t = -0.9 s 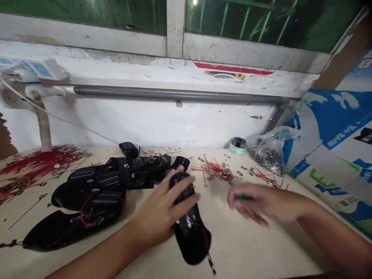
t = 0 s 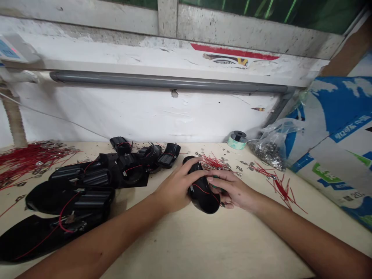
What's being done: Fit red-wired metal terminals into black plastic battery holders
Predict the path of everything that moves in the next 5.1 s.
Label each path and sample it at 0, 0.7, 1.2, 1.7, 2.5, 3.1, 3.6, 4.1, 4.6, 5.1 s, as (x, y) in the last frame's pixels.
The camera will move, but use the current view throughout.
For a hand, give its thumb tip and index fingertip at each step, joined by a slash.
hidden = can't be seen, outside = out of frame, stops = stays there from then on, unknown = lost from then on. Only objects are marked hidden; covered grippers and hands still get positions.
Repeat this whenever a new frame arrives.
black plastic battery holder: (201, 187) (203, 177) (194, 183) (199, 194) (196, 206) (199, 208) (195, 212) (198, 211) (190, 213) (190, 214)
small green-handled tool: (216, 181) (215, 177) (214, 174) (216, 175) (217, 181) (217, 174) (219, 172) (211, 176) (205, 179) (204, 180)
left hand: (193, 188)/(210, 172) (190, 174)/(185, 157) (196, 178)/(185, 157) (200, 187)/(200, 170) (206, 190)/(204, 190) (208, 189)/(204, 190) (207, 188)/(202, 197) (207, 189)/(203, 197) (205, 191)/(200, 199) (204, 192)/(200, 199)
right hand: (207, 179)/(206, 180) (209, 174)/(209, 176) (206, 172)/(203, 161) (205, 173)/(201, 168) (201, 181)/(198, 179) (210, 176)/(211, 173) (213, 172)/(213, 172) (208, 177)/(207, 172) (201, 181)/(207, 190) (199, 181)/(208, 192)

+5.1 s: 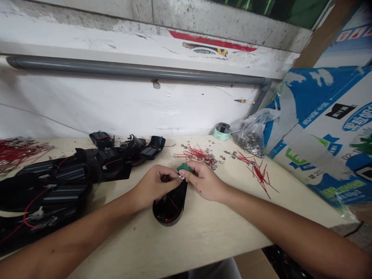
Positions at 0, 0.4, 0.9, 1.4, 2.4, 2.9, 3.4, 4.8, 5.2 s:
black plastic battery holder: (170, 201) (169, 202) (170, 202) (170, 201) (170, 202) (177, 197) (180, 210) (182, 193) (181, 196)
small green-handled tool: (184, 168) (184, 169) (185, 169) (198, 154) (194, 166) (196, 163) (194, 166) (199, 160) (197, 161)
left hand: (184, 179)/(181, 187) (185, 180)/(181, 188) (184, 181)/(181, 188) (184, 177)/(180, 184) (183, 179)/(180, 183) (175, 174)/(184, 160) (178, 184)/(190, 179) (181, 179)/(184, 185) (181, 180)/(183, 186)
right hand: (179, 170)/(188, 180) (179, 171)/(187, 180) (179, 172)/(188, 180) (193, 157)/(190, 151) (182, 173)/(182, 171) (185, 171)/(182, 167) (185, 177)/(181, 171) (187, 165)/(183, 159) (186, 167)/(182, 162)

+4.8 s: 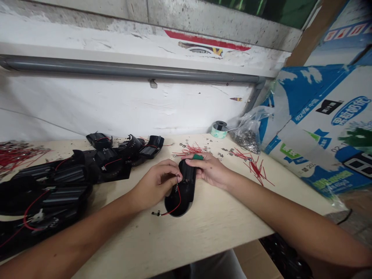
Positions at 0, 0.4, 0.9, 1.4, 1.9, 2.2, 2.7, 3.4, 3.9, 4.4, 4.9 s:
black plastic battery holder: (182, 190) (181, 193) (182, 192) (182, 193) (185, 195) (190, 186) (180, 172) (182, 176) (182, 178) (182, 179) (181, 174)
small green-handled tool: (198, 157) (196, 159) (196, 159) (196, 159) (195, 160) (200, 154) (197, 150) (186, 177) (186, 178) (186, 180) (195, 161)
left hand: (181, 176)/(184, 182) (181, 178)/(183, 183) (182, 179)/(184, 184) (177, 181)/(185, 187) (181, 186)/(189, 188) (183, 175)/(186, 159) (178, 168)/(181, 161) (180, 169)/(184, 163) (181, 170)/(184, 164) (182, 169)/(185, 164) (180, 168)/(182, 159)
right hand: (186, 162)/(183, 158) (185, 164)/(181, 160) (185, 165)/(181, 162) (185, 165)/(181, 163) (184, 165)/(181, 165) (190, 156)/(186, 155) (195, 149)/(201, 154) (180, 168)/(187, 167) (180, 169)/(186, 167) (179, 171)/(186, 169) (192, 151)/(192, 150)

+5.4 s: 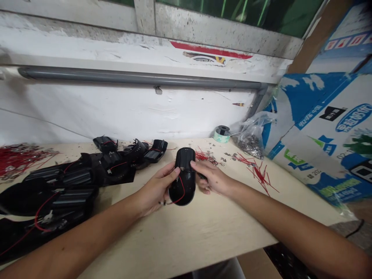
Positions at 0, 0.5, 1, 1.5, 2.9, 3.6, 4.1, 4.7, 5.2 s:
black plastic battery holder: (184, 177) (196, 158) (201, 159) (206, 157) (194, 175) (191, 171) (188, 174) (185, 177) (186, 186)
small green-handled tool: (201, 176) hidden hidden hidden hidden hidden hidden hidden (206, 166)
left hand: (184, 169)/(187, 162) (182, 169)/(181, 161) (175, 166)/(173, 167) (177, 173)/(179, 169) (185, 177)/(189, 191) (176, 166)/(180, 158) (167, 162)/(169, 155) (184, 172)/(185, 172) (182, 175)/(184, 175)
right hand: (190, 162)/(196, 175) (198, 151)/(204, 164) (203, 148)/(206, 160) (210, 145)/(211, 158) (194, 159)/(196, 172) (195, 156)/(191, 169) unknown

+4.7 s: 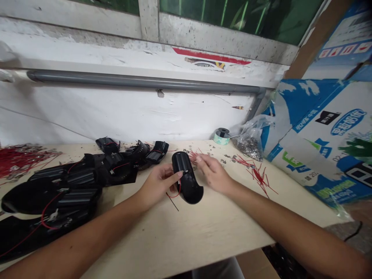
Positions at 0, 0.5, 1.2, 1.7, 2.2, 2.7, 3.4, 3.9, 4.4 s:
black plastic battery holder: (187, 177) (188, 186) stops
small green-handled tool: hidden (206, 167) (199, 175) (204, 171) (204, 170) (198, 162) (191, 169) (192, 171) (195, 176)
left hand: (186, 173)/(186, 173) (183, 176)/(185, 176) (182, 173)/(183, 172) (169, 166)/(170, 167) (173, 172)/(171, 169) (181, 173)/(182, 175) (183, 175)/(184, 179) (180, 175)/(182, 178) (183, 179)/(185, 183)
right hand: (197, 159)/(194, 165) (200, 166)/(195, 167) (190, 170)/(185, 169) (194, 169)/(188, 166) (195, 165)/(191, 170) (195, 162)/(192, 154) (187, 170)/(188, 176) (187, 172)/(188, 180) (188, 177)/(189, 181)

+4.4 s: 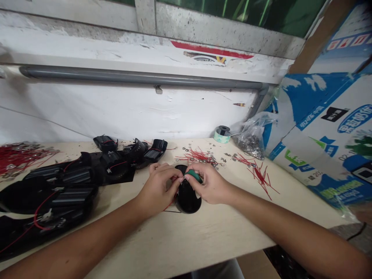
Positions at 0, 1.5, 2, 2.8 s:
small green-handled tool: (194, 175) (194, 170) (203, 164) hidden
short red wire with metal terminal: (177, 177) (171, 169) (172, 171) (178, 177)
right hand: (186, 177)/(187, 181) (187, 171)/(187, 177) (195, 163)/(196, 170) (187, 169)/(191, 175)

